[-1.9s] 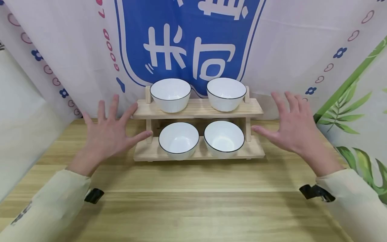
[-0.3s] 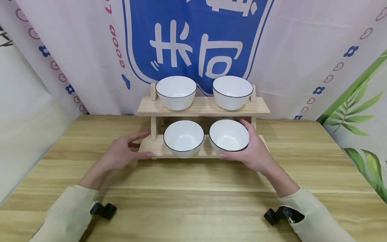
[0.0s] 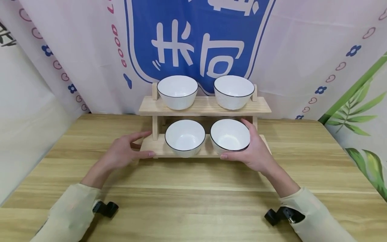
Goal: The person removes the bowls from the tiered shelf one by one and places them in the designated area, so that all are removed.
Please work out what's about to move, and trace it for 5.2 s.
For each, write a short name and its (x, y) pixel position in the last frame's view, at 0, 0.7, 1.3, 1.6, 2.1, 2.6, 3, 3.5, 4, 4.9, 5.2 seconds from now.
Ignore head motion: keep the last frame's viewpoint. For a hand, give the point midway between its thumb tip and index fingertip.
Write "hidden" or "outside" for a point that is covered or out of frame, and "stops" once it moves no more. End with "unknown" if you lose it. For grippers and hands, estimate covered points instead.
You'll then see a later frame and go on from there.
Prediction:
white bowl with black rim: (230, 137) (230, 138) (232, 136) (232, 135) (226, 139) (216, 149) (207, 158) (198, 168) (185, 179) (159, 181) (154, 181)
right hand: (228, 135) (227, 136) (227, 134) (227, 134) (222, 139) (212, 148) (202, 157) (194, 167) (181, 178) (157, 178) (151, 179)

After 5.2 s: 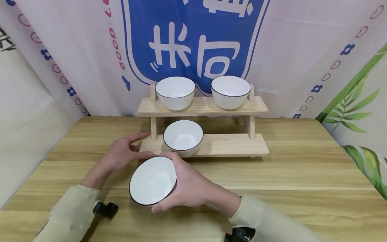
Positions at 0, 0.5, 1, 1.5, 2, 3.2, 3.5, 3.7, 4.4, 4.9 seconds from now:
right hand: (151, 179) (146, 181) (148, 182) (154, 184) (153, 184) (158, 154) (171, 142) (178, 136) (185, 134) (182, 135)

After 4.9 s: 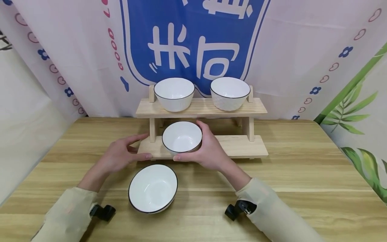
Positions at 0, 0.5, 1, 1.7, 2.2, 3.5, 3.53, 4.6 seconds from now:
white bowl with black rim: (182, 138) (181, 138) (183, 139) (190, 145) (194, 156) (200, 179) (200, 180) (201, 183)
right hand: (181, 136) (179, 136) (180, 137) (187, 144) (190, 155) (197, 179) (196, 179) (198, 182)

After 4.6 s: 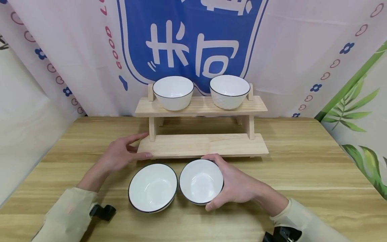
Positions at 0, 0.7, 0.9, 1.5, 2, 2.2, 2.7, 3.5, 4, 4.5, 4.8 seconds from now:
right hand: (198, 181) (197, 185) (196, 185) (199, 170) (227, 130) (236, 114) (236, 92) (228, 87) stops

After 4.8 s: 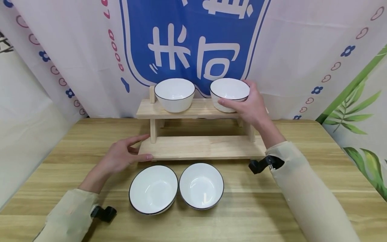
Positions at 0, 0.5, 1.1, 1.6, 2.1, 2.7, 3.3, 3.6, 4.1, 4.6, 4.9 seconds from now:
white bowl with black rim: (230, 94) (233, 98) (238, 105) (247, 115) (251, 130) (255, 158) (253, 177) (252, 182) (250, 186) stops
right hand: (227, 89) (230, 94) (235, 100) (243, 110) (247, 127) (251, 156) (251, 176) (250, 180) (248, 183) stops

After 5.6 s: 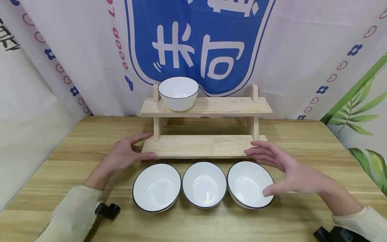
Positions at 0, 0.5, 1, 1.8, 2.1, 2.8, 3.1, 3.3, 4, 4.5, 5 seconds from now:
white bowl with black rim: (178, 93) (178, 93) (178, 93) (178, 93) (178, 93) (178, 92) (178, 93) (180, 94) (192, 98) (204, 102) (217, 106)
right hand: (250, 166) (237, 115) (210, 98) (186, 88) (180, 87) (177, 88) (177, 89) (179, 89) (191, 93) (203, 97) (215, 102)

